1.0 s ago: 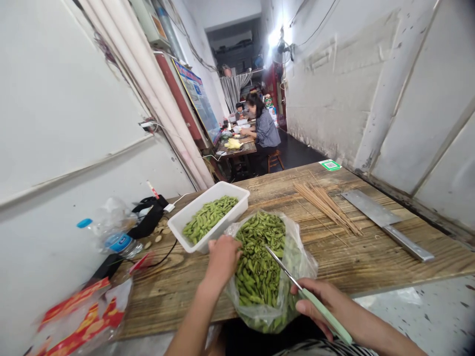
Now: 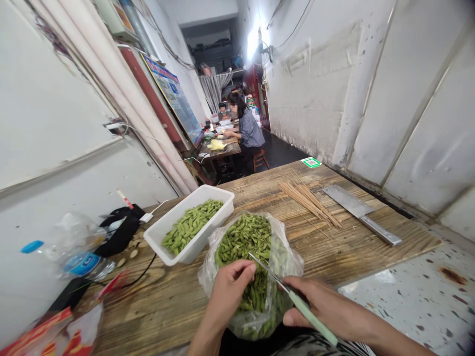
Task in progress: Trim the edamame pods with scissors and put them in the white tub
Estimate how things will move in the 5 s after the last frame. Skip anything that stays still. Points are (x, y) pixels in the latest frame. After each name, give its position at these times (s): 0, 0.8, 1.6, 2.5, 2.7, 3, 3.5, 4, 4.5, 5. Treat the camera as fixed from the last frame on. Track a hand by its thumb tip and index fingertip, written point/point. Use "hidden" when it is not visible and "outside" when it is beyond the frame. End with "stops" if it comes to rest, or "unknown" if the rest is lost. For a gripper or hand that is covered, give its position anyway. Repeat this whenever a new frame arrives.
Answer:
green edamame pods: hidden hidden (229, 251) (230, 253) (239, 257) (245, 268) (249, 266) (247, 264) (251, 279) (189, 251)
left hand: (257, 266)/(259, 273) (257, 268)/(259, 281) (228, 254)/(234, 249) (234, 241)/(238, 244) (248, 255)/(251, 249) (257, 263)/(259, 266) (252, 259)/(256, 254) (247, 260)/(248, 255) (252, 268)/(258, 279) (192, 241)/(200, 242)
right hand: (284, 323)/(282, 298) (284, 327)/(280, 298) (284, 314)/(288, 304) (284, 311)/(288, 303) (282, 308)/(285, 299) (286, 318)/(283, 296) (282, 309)/(289, 304) (279, 302)/(290, 304) (284, 322)/(281, 301) (282, 305)/(285, 298)

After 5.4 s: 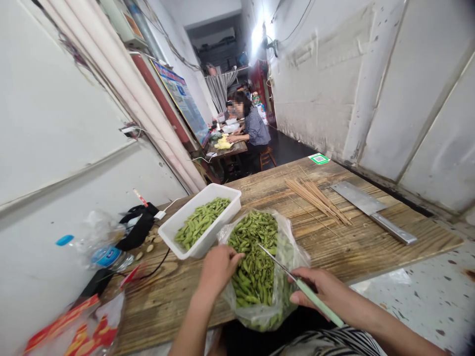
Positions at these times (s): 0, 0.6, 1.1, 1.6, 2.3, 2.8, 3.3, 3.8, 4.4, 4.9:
green edamame pods: hidden (244, 243) (260, 260) (251, 257) (248, 257) hidden hidden hidden hidden hidden
green edamame pods: hidden hidden hidden hidden hidden hidden (260, 250) (256, 264) (249, 253) (230, 247)
left hand: (240, 252)/(239, 259) (249, 241)/(252, 239) (265, 259)/(264, 259) (255, 256)/(252, 256) (245, 256)/(239, 263) (244, 250)/(245, 250) (264, 252)/(259, 250) (267, 261)/(261, 263) (254, 252)/(247, 257) (234, 245)/(228, 249)
right hand: (289, 300)/(292, 294) (291, 295)/(293, 290) (290, 305)/(294, 298) (291, 306)/(290, 302) (287, 300)/(291, 301) (291, 298)/(292, 295) (291, 294)/(289, 292) (283, 300)/(290, 301) (285, 305)/(281, 297) (282, 297)/(286, 299)

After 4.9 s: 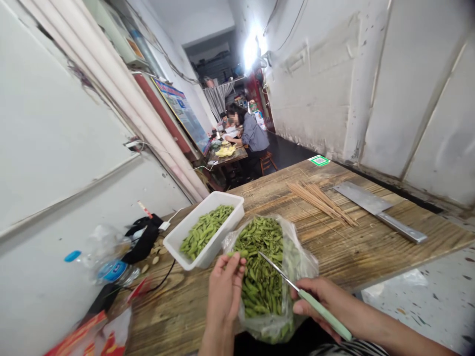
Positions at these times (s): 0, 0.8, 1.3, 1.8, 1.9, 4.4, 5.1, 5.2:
green-handled scissors: (301, 293) (309, 290) (306, 295) (305, 291) (306, 292) (307, 282) (303, 292) (305, 288)
green edamame pods: hidden (252, 251) (265, 266) (261, 262) (261, 263) hidden hidden hidden
green edamame pods: hidden hidden hidden hidden hidden (250, 257) (261, 272) (258, 268)
left hand: (239, 253)/(233, 257) (254, 246)/(255, 249) (268, 266)/(267, 263) (269, 262)/(264, 262) (267, 262)/(264, 261) (252, 255)/(252, 251) (263, 262)/(265, 269) (258, 258)/(260, 264)
right hand: (291, 304)/(295, 306) (301, 304)/(301, 303) (297, 314)/(302, 315) (296, 306)/(310, 309) (296, 305)/(307, 308) (299, 302)/(302, 297) (294, 310)/(305, 307) (295, 304)/(299, 302)

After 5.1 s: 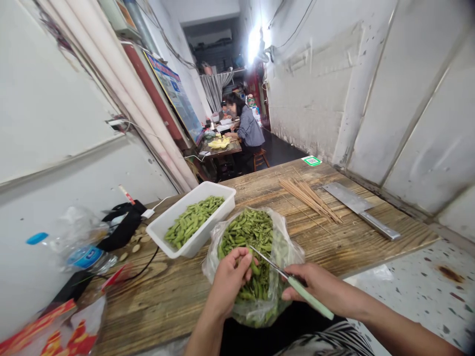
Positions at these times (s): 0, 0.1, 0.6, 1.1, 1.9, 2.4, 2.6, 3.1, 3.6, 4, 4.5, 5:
left hand: (253, 251)/(254, 259) (248, 247)/(249, 253) (245, 248)/(241, 252) (240, 258)/(237, 256) (225, 257)/(227, 265) (252, 254)/(253, 253) (256, 260)/(257, 261) (256, 258)/(249, 259) (260, 258)/(252, 258) (262, 258)/(254, 259) (260, 258)/(253, 258) (259, 256)/(261, 266)

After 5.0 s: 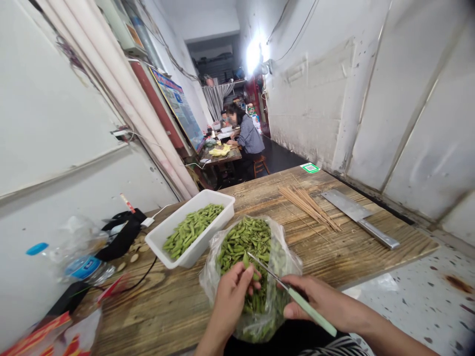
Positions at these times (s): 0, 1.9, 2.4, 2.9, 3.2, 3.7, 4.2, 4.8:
green-handled scissors: (289, 291) hidden (296, 285) (297, 288) (298, 290) (299, 294) (295, 293) (290, 297)

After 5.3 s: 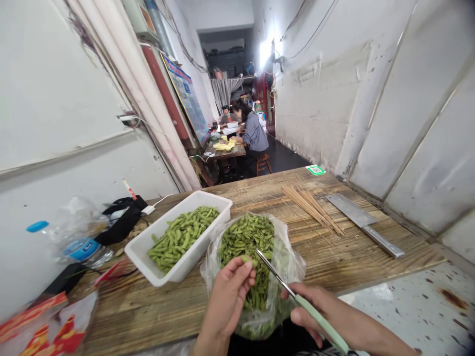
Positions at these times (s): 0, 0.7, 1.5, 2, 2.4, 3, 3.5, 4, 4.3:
green edamame pods: hidden hidden hidden (243, 265) (246, 269) (251, 271) (256, 260) (255, 266) (256, 267)
left hand: (255, 262)/(251, 262) (263, 263)/(257, 267) (222, 253)/(224, 255) (257, 261)/(254, 267) (261, 264)/(260, 269) (264, 272)/(262, 277) (259, 260)/(253, 262) (259, 261)/(253, 266) (260, 262)/(256, 268)
right hand: (289, 314)/(285, 307) (285, 316)/(288, 311) (293, 315)/(293, 309) (294, 313)/(291, 308) (288, 320)/(291, 313) (287, 320)/(299, 321) (293, 308)/(285, 307) (287, 306)/(280, 308) (286, 307)/(282, 313)

